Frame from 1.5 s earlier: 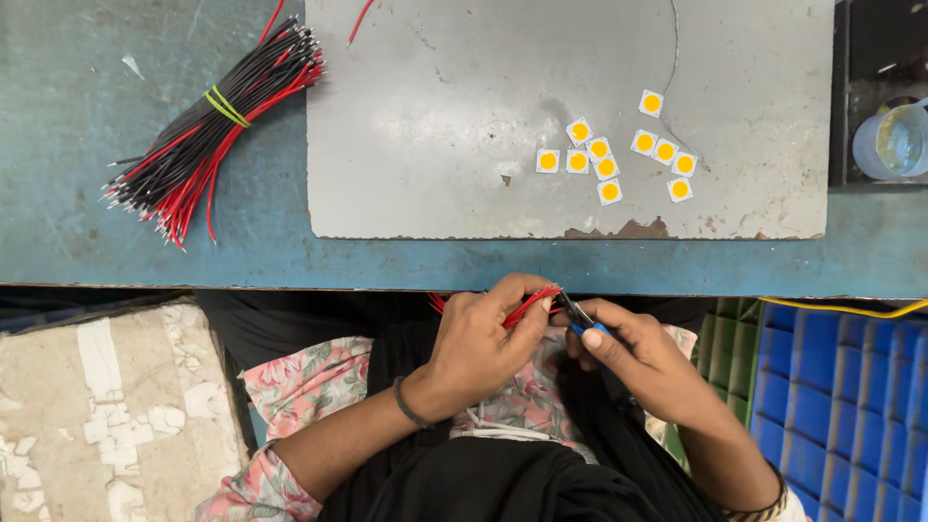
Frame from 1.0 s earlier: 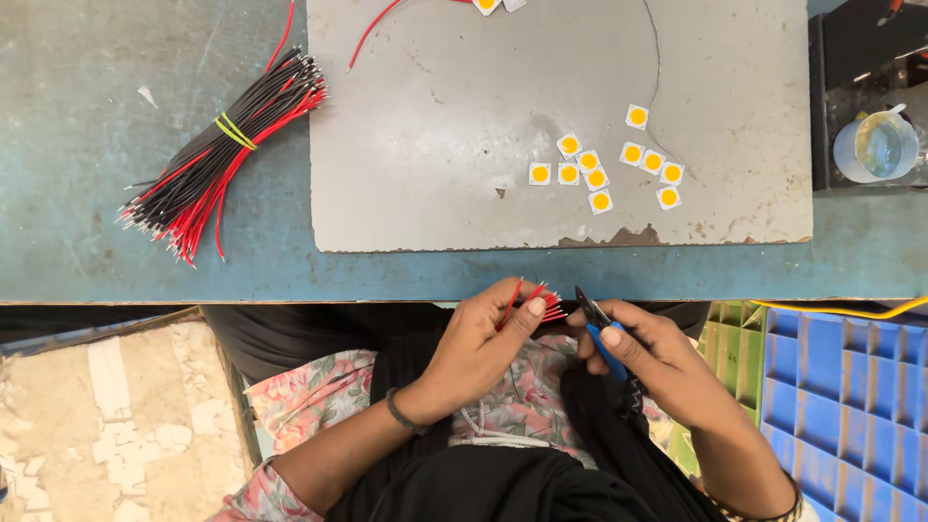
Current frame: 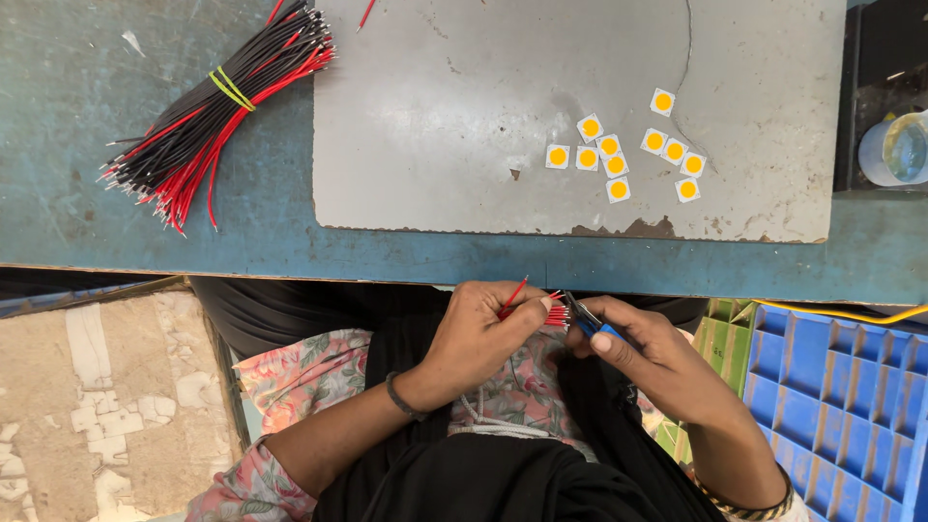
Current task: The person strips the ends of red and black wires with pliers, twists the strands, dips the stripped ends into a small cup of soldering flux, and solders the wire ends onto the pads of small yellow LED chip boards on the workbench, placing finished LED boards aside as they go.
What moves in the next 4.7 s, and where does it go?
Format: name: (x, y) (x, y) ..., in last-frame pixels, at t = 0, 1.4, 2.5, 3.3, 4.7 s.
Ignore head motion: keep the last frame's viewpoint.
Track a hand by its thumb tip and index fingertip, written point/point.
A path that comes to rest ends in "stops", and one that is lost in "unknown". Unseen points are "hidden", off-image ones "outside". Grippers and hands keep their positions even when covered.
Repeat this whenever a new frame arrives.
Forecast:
small bunch of red wires: (522, 309) (459, 325) (424, 451) (437, 455) (451, 405)
blue-handled pliers: (594, 328) (607, 324) (608, 379) (559, 392) (560, 368)
left hand: (540, 306)/(555, 313) (474, 322)/(490, 328) (435, 448)/(438, 446) (470, 445)/(479, 419) (481, 396)/(494, 373)
right hand: (594, 341)/(574, 329) (597, 344)/(572, 326) (624, 443)/(585, 403) (538, 470)/(512, 435) (530, 415)/(515, 389)

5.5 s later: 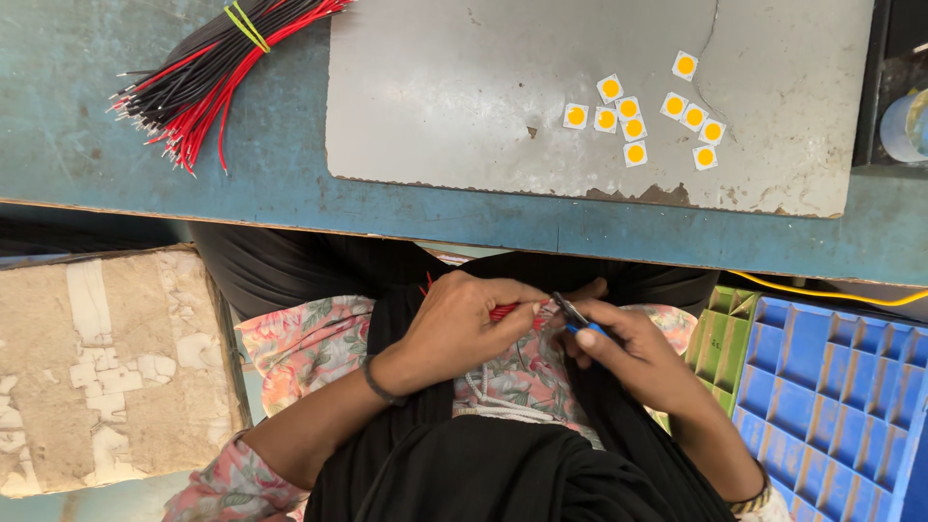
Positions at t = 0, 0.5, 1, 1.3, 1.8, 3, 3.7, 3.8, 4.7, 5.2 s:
small bunch of red wires: (499, 312) (443, 325) (404, 322) (521, 344) (639, 303) (646, 345) (628, 291) (628, 284) (610, 264) (610, 261)
blue-handled pliers: (583, 325) (903, 36) outside (790, 16) stops
left hand: (533, 308)/(543, 296) (463, 316)/(456, 328) (413, 325)/(421, 323) (528, 355)/(538, 344) (637, 312)/(645, 304) (657, 365)/(639, 358) (642, 302)/(635, 297) (640, 295)/(628, 294) (610, 264)/(600, 290) (608, 264)/(608, 280)
right hand: (583, 334)/(561, 321) (854, 80)/(839, 65) (715, 6)/outside (737, 267)/(727, 262) (653, 312)/(647, 280) (670, 339)/(693, 309) (656, 290)/(659, 267) (652, 279)/(654, 258) (618, 273)/(604, 258) (626, 268)/(602, 251)

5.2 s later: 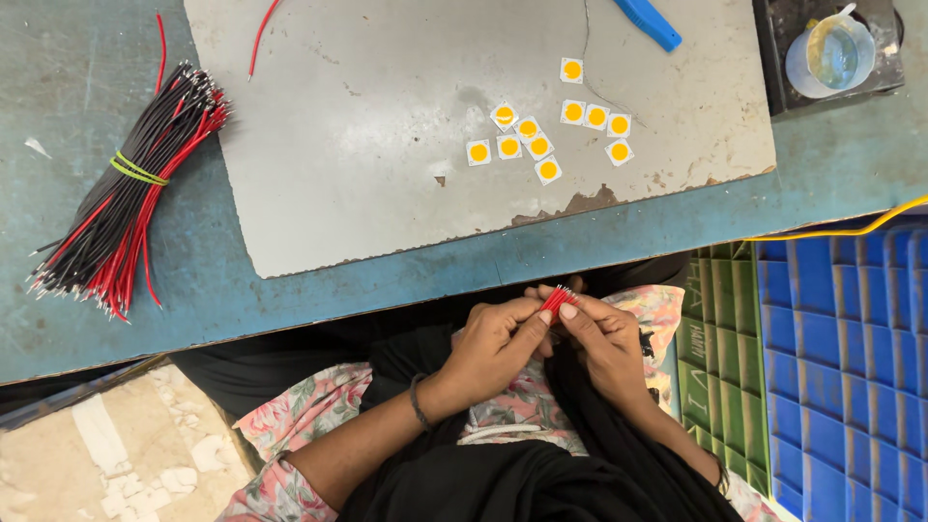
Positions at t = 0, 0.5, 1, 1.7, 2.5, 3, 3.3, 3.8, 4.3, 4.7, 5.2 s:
small bunch of red wires: (551, 306) (560, 307) (560, 310) (582, 343) (582, 345) (572, 345) (575, 342) (581, 349) (587, 349) (597, 375) (590, 393)
left hand: (545, 316)/(553, 327) (556, 318)/(564, 325) (555, 324)/(562, 335) (588, 359)/(585, 343) (588, 360)/(592, 361) (585, 358)/(579, 364) (587, 354)/(585, 349) (591, 367)/(579, 369) (600, 366)/(593, 375) (614, 396)/(597, 401) (607, 412)/(590, 417)
right hand: (570, 308)/(545, 293) (575, 305)/(552, 295) (567, 308)/(553, 302) (593, 342)/(581, 328) (597, 334)/(571, 331) (595, 329)/(569, 323) (600, 329)/(580, 320) (605, 334)/(585, 324) (613, 336)/(595, 320) (627, 352)/(614, 314) (618, 375)/(615, 348)

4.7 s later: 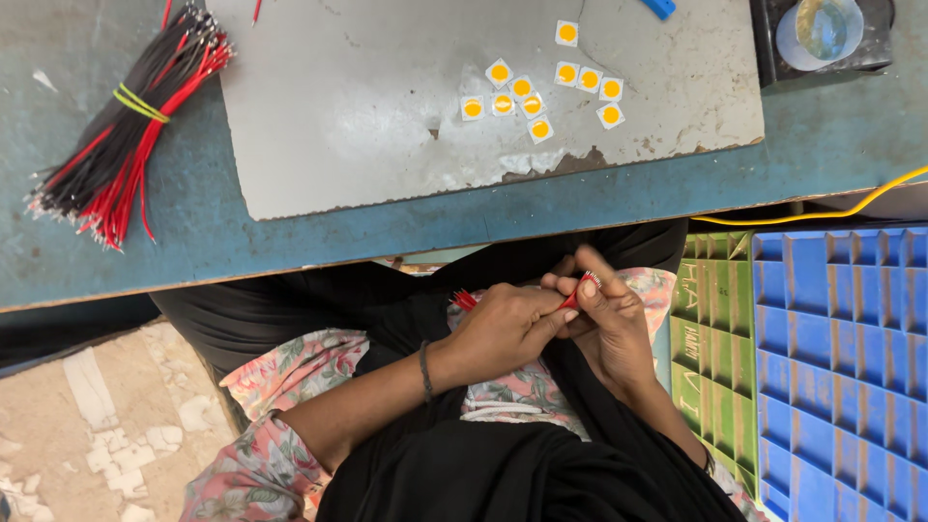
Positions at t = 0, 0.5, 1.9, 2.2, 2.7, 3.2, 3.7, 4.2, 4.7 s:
small bunch of red wires: (560, 304) (551, 320) (406, 251) (371, 230) (540, 326) (541, 291) (536, 288) stops
small blue flux cup: (819, 30) (819, 30) (833, 37) (789, 174) (596, 297) (574, 283) (566, 283) (564, 284) (582, 272)
left hand: (572, 315)/(557, 325) (564, 330)/(550, 341) (409, 257)/(429, 270) (374, 239)/(400, 249) (532, 331)/(527, 356) (542, 293)/(529, 323) (531, 286)/(521, 321) stops
right hand: (591, 286)/(582, 253) (580, 305)/(578, 279) (776, 73)/(897, 3) (723, 197)/(883, 170) (575, 313)/(683, 291) (551, 286)/(657, 273) (546, 281)/(644, 276) (555, 277)/(624, 267) (571, 263)/(671, 261)

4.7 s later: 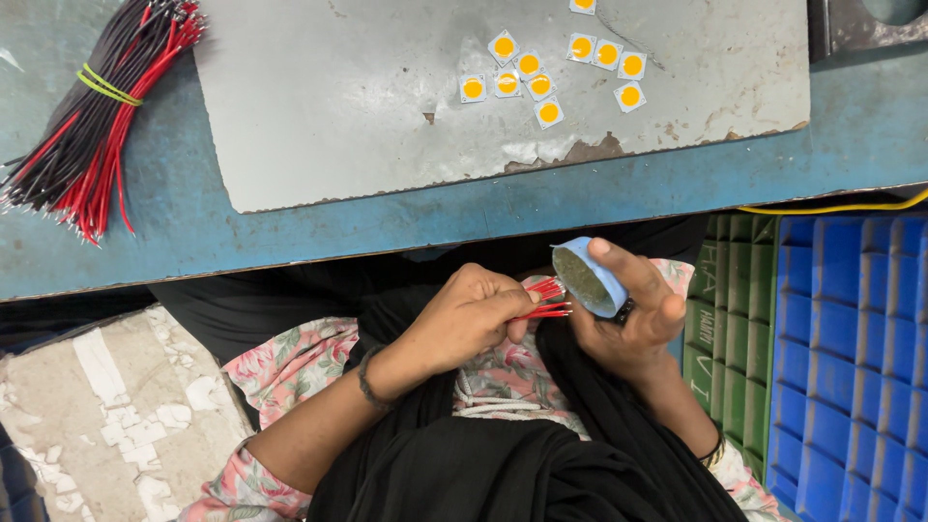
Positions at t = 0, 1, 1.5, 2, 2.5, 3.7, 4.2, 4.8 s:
small bunch of red wires: (531, 300) (538, 308) (518, 302) (494, 281) (487, 278) (477, 275) (467, 283) (468, 286)
small blue flux cup: (589, 277) (592, 276) (598, 267) (579, 266) (564, 276) (584, 246) (560, 258) (562, 257)
left hand: (529, 300)/(516, 338) (538, 303)/(522, 347) (526, 302)/(519, 309) (500, 283)/(489, 286) (486, 275)/(484, 280) (496, 273)/(490, 273) (496, 283)/(486, 269) (501, 293)/(493, 278)
right hand: (574, 275)/(686, 299) (573, 274)/(692, 302) (579, 277)/(712, 265) (561, 278)/(695, 260) (553, 285)/(666, 294) (562, 266)/(689, 224) (545, 287)/(669, 205) (542, 284)/(666, 199)

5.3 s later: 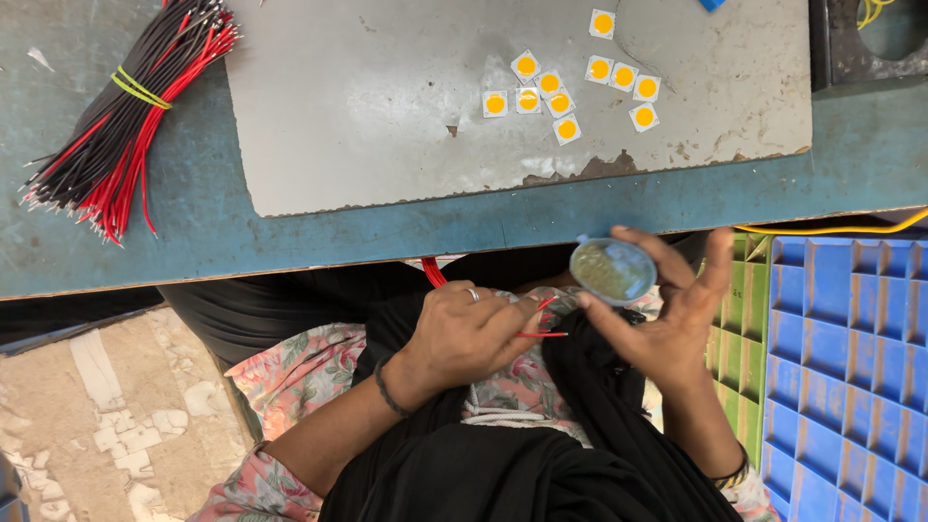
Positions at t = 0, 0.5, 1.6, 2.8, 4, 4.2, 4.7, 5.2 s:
small bunch of red wires: (500, 310) (482, 324) (481, 314) (485, 308) (484, 312) (485, 311) (478, 307) (476, 305)
small blue flux cup: (612, 270) (627, 301) (568, 289) (559, 293) (542, 298) (538, 300) (555, 288) (558, 287)
left hand: (539, 323)/(524, 309) (499, 322)/(494, 322) (495, 310)/(495, 305) (501, 307)/(478, 321) (502, 313)/(488, 322) (500, 310)/(485, 320) (493, 303)/(474, 323) (500, 301)/(469, 323)
right hand: (590, 294)/(728, 229) (601, 318)/(733, 271) (548, 311)/(655, 268) (535, 297)/(650, 333) (523, 298)/(577, 295) (520, 299)/(565, 296) (534, 287)/(650, 320) (536, 286)/(651, 316)

